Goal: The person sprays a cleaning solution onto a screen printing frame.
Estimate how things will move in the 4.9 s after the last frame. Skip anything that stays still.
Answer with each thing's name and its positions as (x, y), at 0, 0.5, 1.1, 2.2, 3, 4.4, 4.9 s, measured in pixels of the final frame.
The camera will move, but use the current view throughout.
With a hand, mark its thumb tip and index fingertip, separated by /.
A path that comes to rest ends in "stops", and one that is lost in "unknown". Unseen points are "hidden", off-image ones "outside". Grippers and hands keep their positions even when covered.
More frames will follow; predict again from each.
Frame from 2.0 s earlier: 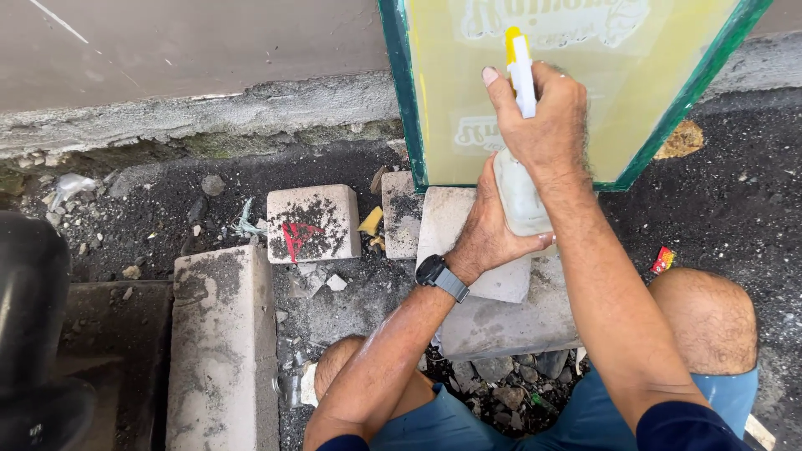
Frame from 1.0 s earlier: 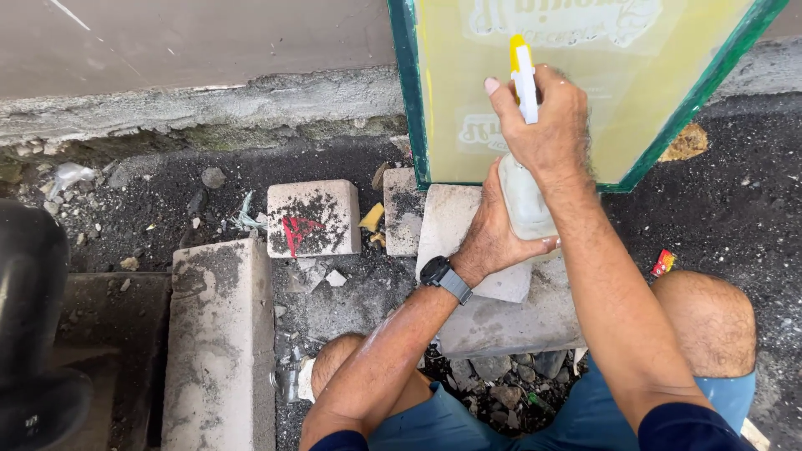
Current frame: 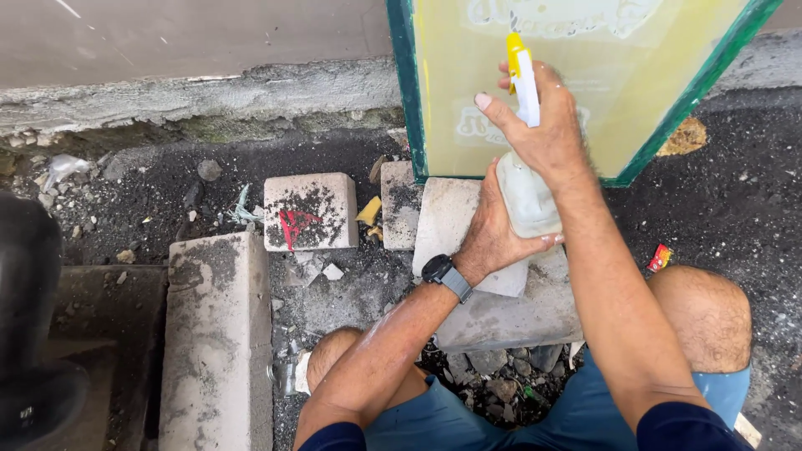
translucent spray bottle with white and yellow trigger: (525, 159) (523, 160) (521, 160) (507, 165) (504, 162) (515, 163) (515, 165)
left hand: (559, 243)/(492, 158) (555, 243)/(493, 157) (556, 244)/(496, 154) (541, 104)/(513, 76) (543, 99)/(511, 89) (561, 107)/(529, 100) (559, 108)/(525, 112)
right hand: (487, 93)/(508, 90) (491, 90)/(512, 89) (484, 94)/(505, 91) (489, 269)/(547, 180) (488, 265)/(541, 175) (491, 263)/(551, 178) (493, 263)/(552, 178)

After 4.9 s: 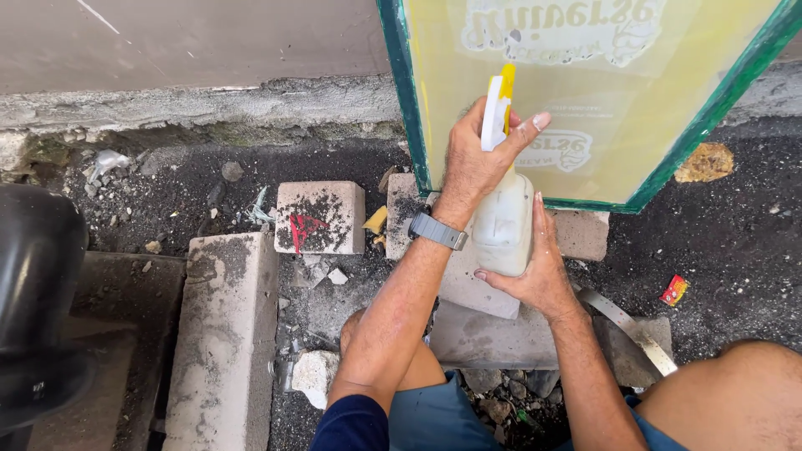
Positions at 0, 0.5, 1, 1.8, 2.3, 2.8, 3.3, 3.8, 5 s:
left hand: (542, 125)/(513, 127) (553, 130)/(522, 123) (549, 125)/(518, 94) (537, 112)/(510, 112) (532, 112)/(507, 117) (533, 106)/(506, 111) (537, 108)/(510, 108) (543, 106)/(515, 110) (520, 105)/(498, 111)
right hand: (480, 276)/(543, 194) (482, 276)/(546, 195) (482, 274)/(546, 190) (482, 271)/(543, 183) (484, 272)/(546, 182) (483, 271)/(544, 179) (482, 271)/(546, 179) (483, 268)/(549, 179) (480, 270)/(539, 179)

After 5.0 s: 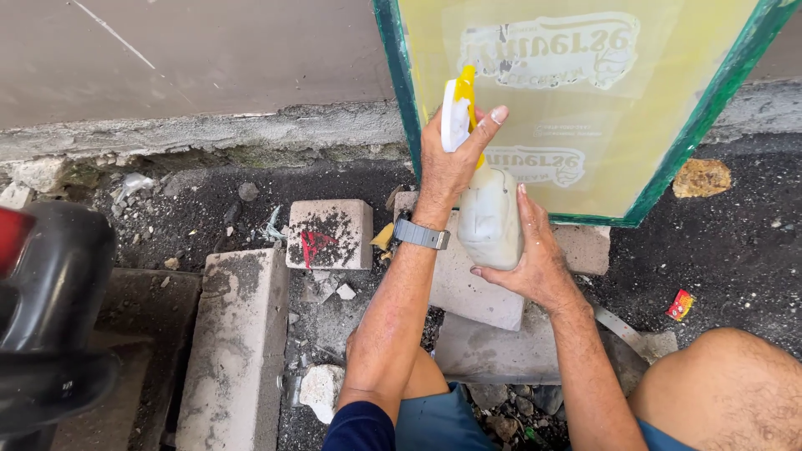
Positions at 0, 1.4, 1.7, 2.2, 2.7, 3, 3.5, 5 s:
translucent spray bottle with white and yellow trigger: (484, 175) (517, 174) (518, 173) (559, 183) (566, 168) stops
left hand: (503, 116)/(484, 123) (564, 126)/(533, 99) (573, 117)/(535, 94) (628, 181)/(572, 88) (573, 262)/(525, 157) (583, 258)/(546, 165) (594, 248)/(548, 160) (603, 247)/(550, 163)
right hand: (476, 275)/(526, 185) (493, 273)/(558, 187) (493, 272)/(556, 187) (525, 201)/(589, 115) (557, 82)/(571, 90) (546, 95)/(569, 97) (547, 90)/(565, 84) (528, 100)/(546, 93)

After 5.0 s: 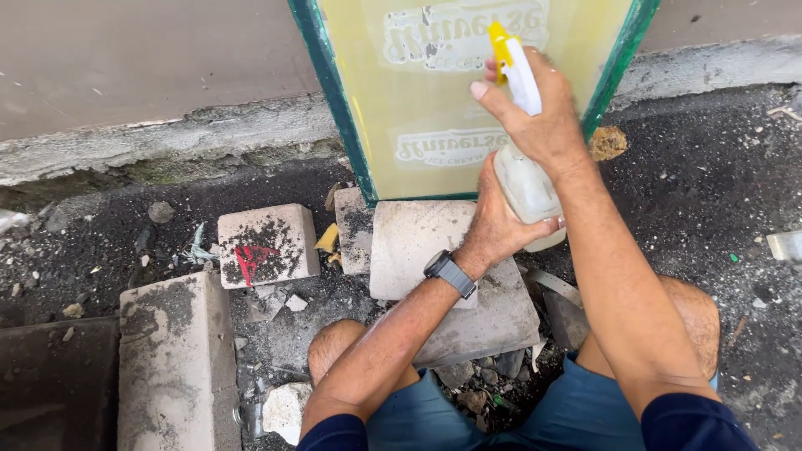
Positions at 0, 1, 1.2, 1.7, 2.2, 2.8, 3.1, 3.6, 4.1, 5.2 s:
translucent spray bottle with white and yellow trigger: (523, 148) (521, 152) (535, 151) (544, 153) (545, 155) (545, 154) (541, 155) (537, 154) (537, 158) (537, 162)
left hand: (561, 223)/(502, 148) (557, 221)/(510, 152) (557, 229)/(527, 151) (563, 233)/(532, 152) (565, 233)/(533, 152) (569, 232)/(531, 155) (566, 232)/(526, 151) (562, 230)/(526, 153) (564, 235)/(524, 157) (566, 237)/(516, 157)
right hand: (483, 83)/(497, 77) (487, 87)/(503, 80) (511, 77)/(527, 81) (519, 82)/(534, 80) (522, 81)/(537, 85) (522, 84)/(533, 85) (516, 83)/(530, 82) (511, 78)/(525, 83) (509, 89)/(523, 93) (502, 101)/(518, 95)

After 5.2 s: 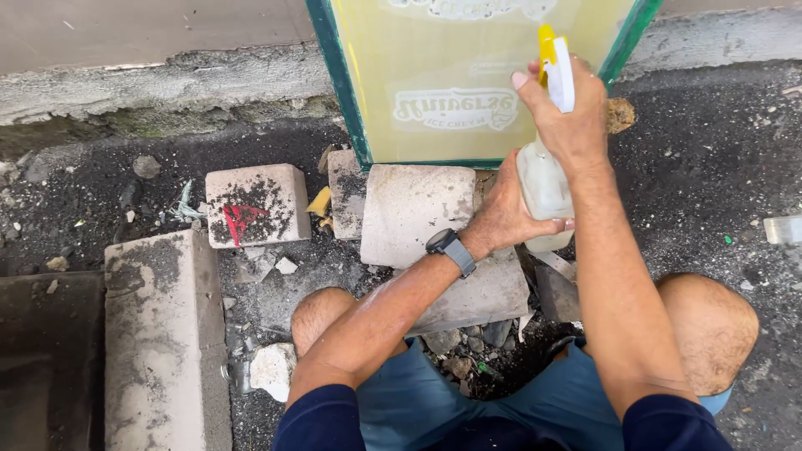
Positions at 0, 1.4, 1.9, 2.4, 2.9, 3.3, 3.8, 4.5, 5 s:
translucent spray bottle with white and yellow trigger: (548, 147) (543, 141) (544, 135) (542, 135) (541, 134) (539, 133) (539, 136) (531, 145) (534, 148)
left hand: (571, 226)/(525, 140) (561, 223)/(523, 137) (559, 219)/(524, 132) (556, 220)/(519, 132) (559, 219)/(523, 132) (556, 218)/(520, 132) (554, 218)/(518, 131) (554, 223)/(512, 142) (548, 225)/(520, 148)
right hand: (518, 79)/(534, 74) (527, 60)/(547, 24) (537, 55)/(555, 27) (541, 49)/(559, 25) (534, 47)/(551, 17) (529, 50)/(548, 16) (529, 51)/(557, 10) (511, 72)/(522, 70) (515, 75)/(528, 78)

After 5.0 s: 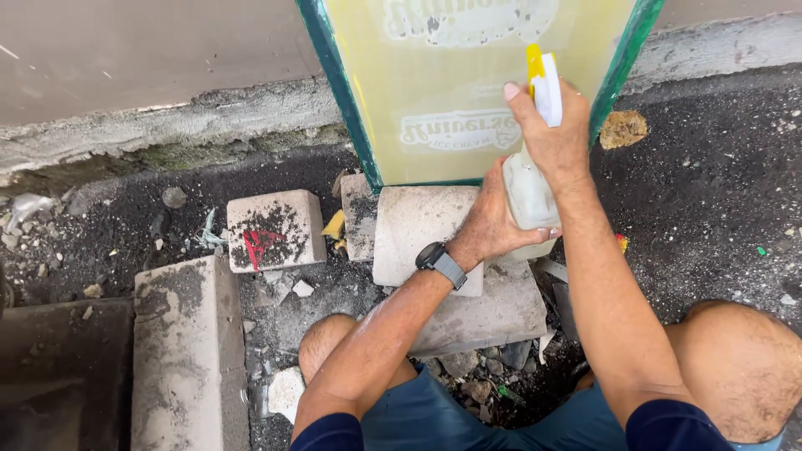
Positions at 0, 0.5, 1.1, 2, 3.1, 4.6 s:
translucent spray bottle with white and yellow trigger: (534, 158) (532, 158) (521, 159) (506, 183) (480, 172) (477, 170)
left hand: (554, 234)/(522, 159) (552, 232)/(519, 155) (550, 229)/(505, 152) (523, 176)/(456, 89) (507, 127)/(485, 123) (521, 120)/(485, 91)
right hand: (508, 90)/(523, 91) (510, 90)/(523, 97) (487, 98)/(502, 88) (465, 118)/(497, 105) (466, 266)/(516, 178) (460, 265)/(510, 179)

